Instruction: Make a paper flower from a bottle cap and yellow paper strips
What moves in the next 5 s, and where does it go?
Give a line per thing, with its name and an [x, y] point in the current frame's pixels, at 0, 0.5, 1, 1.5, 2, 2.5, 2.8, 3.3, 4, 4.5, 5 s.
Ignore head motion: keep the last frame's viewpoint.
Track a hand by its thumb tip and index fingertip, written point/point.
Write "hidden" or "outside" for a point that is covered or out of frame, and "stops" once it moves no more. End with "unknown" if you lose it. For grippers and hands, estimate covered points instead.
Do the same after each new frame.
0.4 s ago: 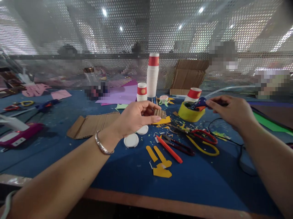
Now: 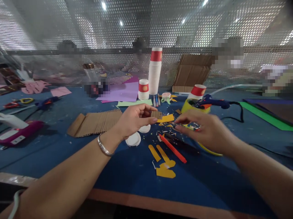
small corrugated cardboard piece: [157, 115] [159, 117] [158, 118] [162, 121] [162, 120] [164, 123] [164, 123] [164, 125] [164, 124] [159, 115] [168, 131]
rounded yellow paper strip: [163, 153] [163, 150] [169, 133] [170, 122] [170, 122] [169, 124] [169, 124] [170, 126] [169, 126] [169, 125] [180, 149]
left hand: [160, 121]/[157, 112] [162, 123]/[161, 114] [162, 123]/[159, 115] [170, 129]/[164, 118] [174, 124]/[164, 120] [175, 127]/[164, 122] [175, 128]/[164, 123] [175, 132]/[168, 127] [173, 131]/[163, 123] [168, 122]/[163, 122] [175, 143]/[170, 139]
right hand: [179, 127]/[177, 124] [163, 154]/[162, 150] [171, 128]/[175, 128] [174, 120]/[179, 120] [173, 120]/[178, 121] [171, 123]/[173, 122] [171, 125]/[172, 125] [170, 126]/[170, 127] [172, 125]/[173, 129] [175, 119]/[174, 124] [174, 130]/[166, 128]

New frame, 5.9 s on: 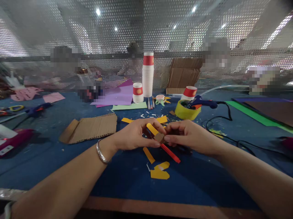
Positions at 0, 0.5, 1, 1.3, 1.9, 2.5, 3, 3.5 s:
small corrugated cardboard piece: [159, 137] [154, 124] [152, 123] [152, 122] [149, 117] stops
blue hot glue gun: [200, 102] [201, 102] [201, 103] [202, 103] [226, 74] [195, 105] [189, 111] [188, 112]
rounded yellow paper strip: [152, 129] [143, 119] [142, 118] [141, 117] [137, 114] stops
left hand: [163, 148]/[164, 135] [159, 131]/[155, 121] [157, 130]/[153, 118] [156, 129]/[152, 118] [154, 124]/[149, 114] [153, 124]/[147, 113] stops
right hand: [162, 139]/[167, 142] [188, 107]/[187, 108] [206, 102]/[207, 106] [207, 104]/[207, 105] [230, 87]/[224, 86] [189, 116]/[201, 126] [183, 125]/[192, 132] [185, 124]/[194, 131]

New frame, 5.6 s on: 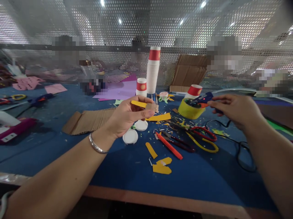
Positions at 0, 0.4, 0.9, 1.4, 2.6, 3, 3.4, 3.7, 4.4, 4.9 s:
small corrugated cardboard piece: [152, 108] [152, 108] [154, 110] [155, 113] [160, 119] [159, 120] [160, 119] [159, 118] [162, 121] [163, 122]
rounded yellow paper strip: [139, 104] [139, 104] [141, 106] [143, 109] [148, 114] [148, 115] [148, 115] [148, 113] [149, 114] [153, 111]
rounded yellow paper strip: [164, 162] [164, 162] [165, 162] [168, 133] [168, 122] [167, 122] [168, 119] [167, 121] [171, 125] [168, 126]
left hand: [156, 113]/[153, 103] [157, 113]/[152, 104] [159, 116]/[155, 106] [161, 119]/[156, 109] [167, 127]/[162, 116] [166, 128]/[162, 117] [167, 128]/[162, 116] [167, 126]/[162, 116] [169, 123]/[161, 120] [171, 125]/[161, 123]
right hand: [206, 101]/[208, 101] [196, 106]/[197, 106] [167, 162]/[167, 164] [175, 133]/[174, 137] [176, 130]/[169, 126] [177, 129]/[170, 127] [176, 124]/[172, 124] [177, 127]/[171, 125] [172, 128]/[166, 124] [167, 130]/[162, 129]

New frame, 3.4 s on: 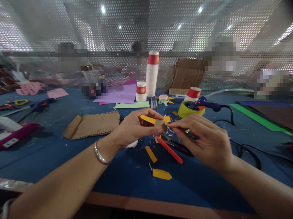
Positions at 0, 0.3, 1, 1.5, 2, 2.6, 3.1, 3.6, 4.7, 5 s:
rounded yellow paper strip: [148, 119] [147, 118] [148, 119] [152, 116] stops
rounded yellow paper strip: [167, 124] [167, 125] [171, 129] [167, 131] stops
left hand: [167, 132]/[162, 121] [166, 130]/[161, 120] [168, 127]/[160, 124] [170, 130]/[160, 128] [169, 126]/[162, 128] [170, 127]/[164, 125] [170, 125]/[162, 130] [169, 124]/[162, 128] [168, 121]/[162, 126] [168, 122]/[161, 126]
right hand: [176, 129]/[172, 129] [176, 131]/[170, 129] [171, 132]/[165, 128] [166, 134]/[162, 133] [165, 134]/[164, 132] [166, 130]/[165, 132] [166, 128]/[165, 132] stops

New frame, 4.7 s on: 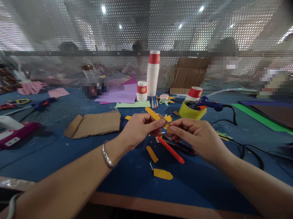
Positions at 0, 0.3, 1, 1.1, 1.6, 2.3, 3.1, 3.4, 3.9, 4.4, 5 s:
small corrugated cardboard piece: [164, 122] [164, 122] [165, 121] [165, 121] [168, 124] [167, 125] [167, 126] [167, 125] [165, 131] [165, 129] [164, 131]
rounded yellow paper strip: [153, 114] [154, 113] [155, 113] [155, 112] [157, 115] [155, 116] [154, 116] [159, 119] [157, 125] [157, 123] [153, 126]
rounded yellow paper strip: [169, 129] [169, 129] [170, 128] [170, 128] [173, 130] [173, 131] [175, 131] [175, 131] [173, 137] stops
round white cap: hidden hidden hidden hidden hidden hidden hidden hidden [142, 128] [148, 126] [157, 126]
left hand: [170, 121]/[163, 125] [170, 121]/[162, 126] [169, 122]/[163, 126] [170, 123]/[163, 126] [172, 124]/[164, 128] [168, 121]/[165, 129] [165, 119]/[165, 128] [157, 108]/[157, 117] [144, 131]/[140, 124] [153, 133]/[149, 121] [165, 141]/[157, 123]
right hand: [168, 127]/[167, 132] [168, 127]/[167, 132] [169, 126]/[167, 129] [169, 126]/[167, 125] [169, 129]/[168, 123] [170, 131]/[168, 123] [170, 130]/[168, 124] [170, 130]/[168, 123] [168, 135]/[167, 133] [168, 134]/[166, 129] [166, 136]/[162, 129]

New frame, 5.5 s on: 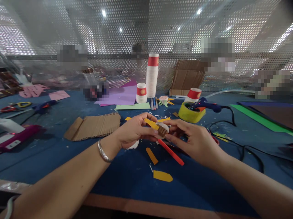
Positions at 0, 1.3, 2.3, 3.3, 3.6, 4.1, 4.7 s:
small corrugated cardboard piece: [162, 131] [146, 112] hidden hidden hidden hidden hidden
rounded yellow paper strip: [152, 123] [135, 110] [146, 119] [147, 124] [147, 124] [149, 127] [152, 125]
round white cap: [163, 127] [143, 111] [153, 119] [153, 123] [153, 122] [155, 125] [156, 128]
round white cap: [133, 145] [129, 144] [158, 124] [160, 126] [160, 125] [161, 130] [163, 131]
left hand: [164, 133]/[156, 122] [141, 112]/[139, 103] [155, 128]/[154, 115] [160, 137]/[158, 120] [161, 133]/[158, 120] [162, 136]/[161, 121] [162, 137]/[166, 126]
right hand: [168, 135]/[161, 125] [133, 149]/[131, 140] [164, 131]/[161, 120] [166, 133]/[164, 121] [164, 134]/[161, 118] [163, 137]/[160, 125] [163, 138]/[162, 125]

